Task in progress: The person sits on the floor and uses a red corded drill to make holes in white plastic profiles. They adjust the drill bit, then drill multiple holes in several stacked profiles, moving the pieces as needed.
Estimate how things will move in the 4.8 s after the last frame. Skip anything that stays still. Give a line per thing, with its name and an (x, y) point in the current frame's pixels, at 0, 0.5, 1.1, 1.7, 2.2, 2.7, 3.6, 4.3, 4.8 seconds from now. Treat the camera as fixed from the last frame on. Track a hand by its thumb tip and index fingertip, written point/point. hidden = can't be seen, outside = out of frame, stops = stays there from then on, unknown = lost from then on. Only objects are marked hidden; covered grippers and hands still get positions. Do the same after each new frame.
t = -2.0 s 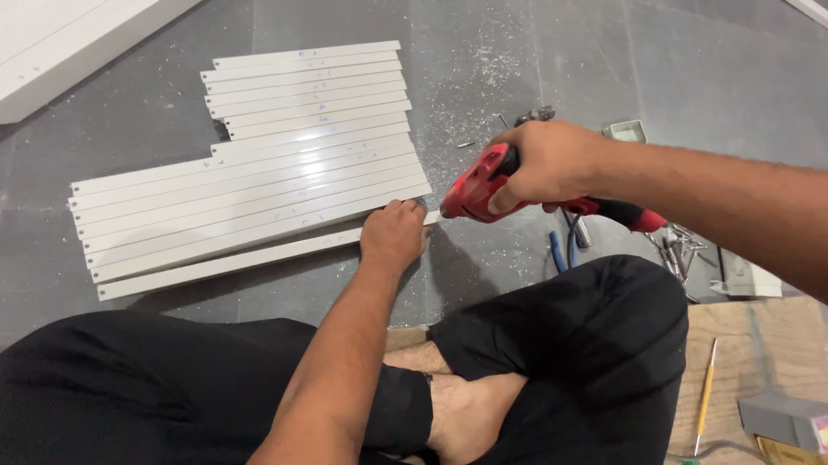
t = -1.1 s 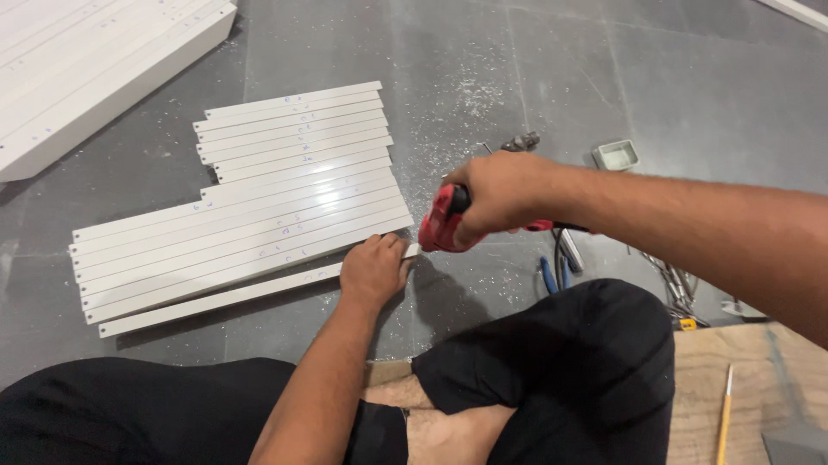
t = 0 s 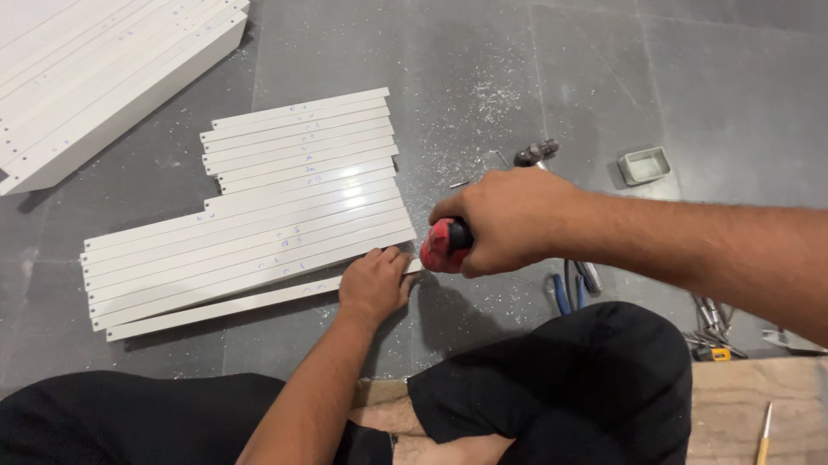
red corded drill: (446, 245) (572, 113) (523, 196) (518, 195) (510, 205) (508, 204) (495, 209) (504, 214) (503, 248)
white plastic profile: (265, 300) (275, 300) (275, 298) (277, 307) (281, 304) (277, 306) (259, 323) stops
left hand: (416, 277)/(408, 259) (418, 279)/(412, 261) (427, 279)/(402, 264) (410, 257)/(398, 267) (425, 264)/(404, 264) (414, 282)/(397, 276) (394, 313)/(387, 304) (410, 281)/(399, 260) (411, 281)/(398, 265)
right hand: (470, 266)/(447, 230) (576, 161)/(573, 88) (535, 204)/(531, 188) (527, 201)/(520, 190) (516, 207)/(512, 199) (513, 210)/(512, 200) (502, 215)/(501, 208) (506, 227)/(509, 206) (517, 276)/(507, 219)

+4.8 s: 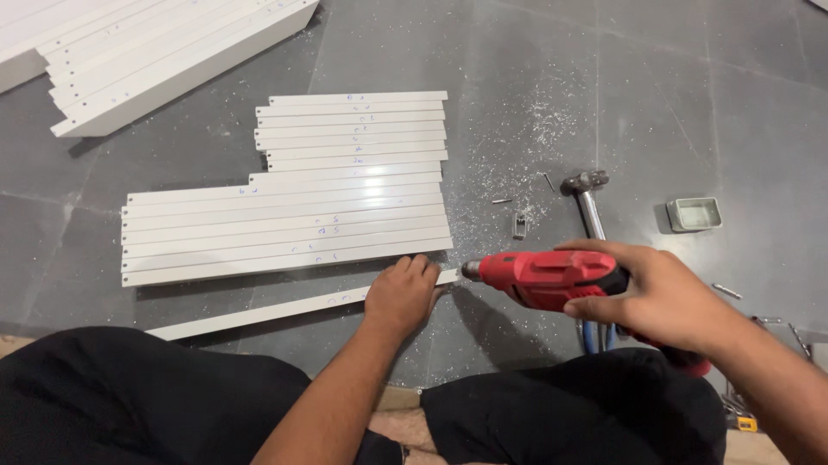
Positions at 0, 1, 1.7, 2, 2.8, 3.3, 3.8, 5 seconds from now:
red corded drill: (554, 279) (503, 279) (499, 271) (509, 267) (544, 267) (519, 262) (529, 259) (548, 292)
white plastic profile: (295, 307) (281, 275) (288, 287) stops
right hand: (566, 311)/(561, 249) (526, 319)/(503, 249) (535, 312)/(496, 245) (532, 307)/(502, 239) (553, 298)/(535, 251) (528, 294)/(518, 252) (544, 289)/(527, 249) (561, 328)/(552, 264)

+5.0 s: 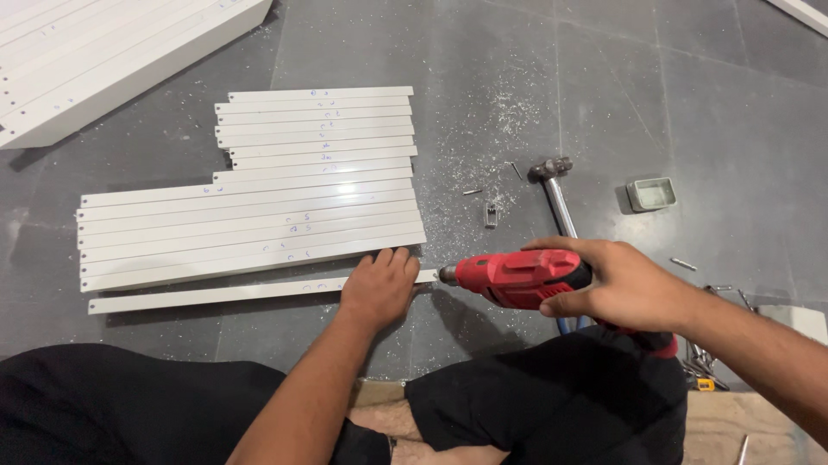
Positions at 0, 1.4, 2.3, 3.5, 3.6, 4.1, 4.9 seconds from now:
red corded drill: (524, 279) (590, 235) (536, 351) (520, 375) stops
white plastic profile: (264, 291) (264, 291) (285, 305) (273, 305) (275, 300) (280, 305) (277, 316)
left hand: (416, 288)/(409, 267) (419, 287)/(410, 268) (424, 291)/(411, 268) (416, 316)/(409, 293) (417, 320)/(410, 295) stops
right hand: (538, 313)/(527, 252) (599, 274)/(599, 213) (570, 418)/(561, 351) (560, 439)/(525, 352) (561, 442)/(524, 354) (564, 440)/(532, 358) (560, 446)/(526, 360)

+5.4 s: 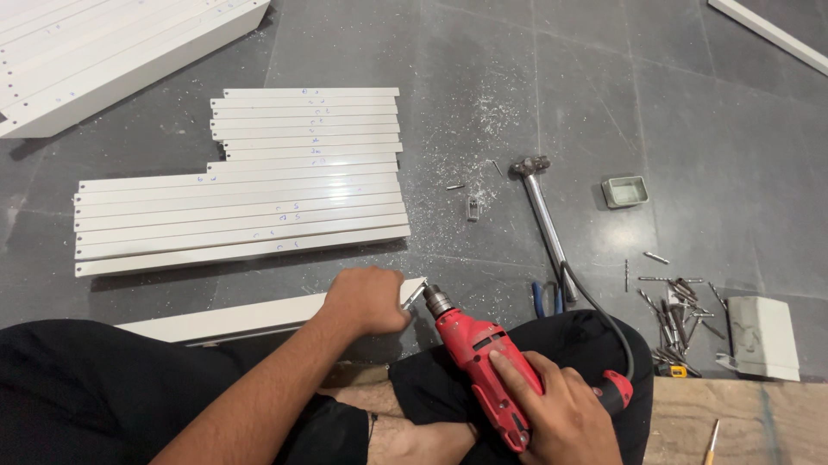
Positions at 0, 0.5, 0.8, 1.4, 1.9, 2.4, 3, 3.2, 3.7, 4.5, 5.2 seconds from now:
red corded drill: (489, 364) (642, 324) (599, 325) (599, 310) (537, 284) (496, 272) (493, 269) (484, 259) (489, 252) (569, 312) (572, 304)
white plastic profile: (264, 315) (249, 296) (261, 300) (257, 302) (255, 305) (253, 309) (255, 305) (255, 304) (256, 302) (259, 294) (256, 341)
left hand: (400, 317)/(388, 296) (388, 293)/(373, 268) (393, 284)/(397, 261) (391, 282)/(395, 263) (390, 285)/(395, 271) (391, 285)/(393, 273) (392, 285)/(394, 271) (391, 285)/(394, 270) (391, 284)/(393, 271) (392, 282)/(394, 266) (397, 328)/(387, 303)
right hand: (513, 425)/(493, 347) (620, 382)/(664, 326) (597, 376)/(628, 330) (599, 361)/(622, 312) (562, 325)/(557, 263) (517, 308)/(500, 251) (516, 302)/(497, 245) (503, 285)/(496, 242) (501, 274)/(499, 241) (586, 372)/(585, 300) (573, 356)/(586, 302)

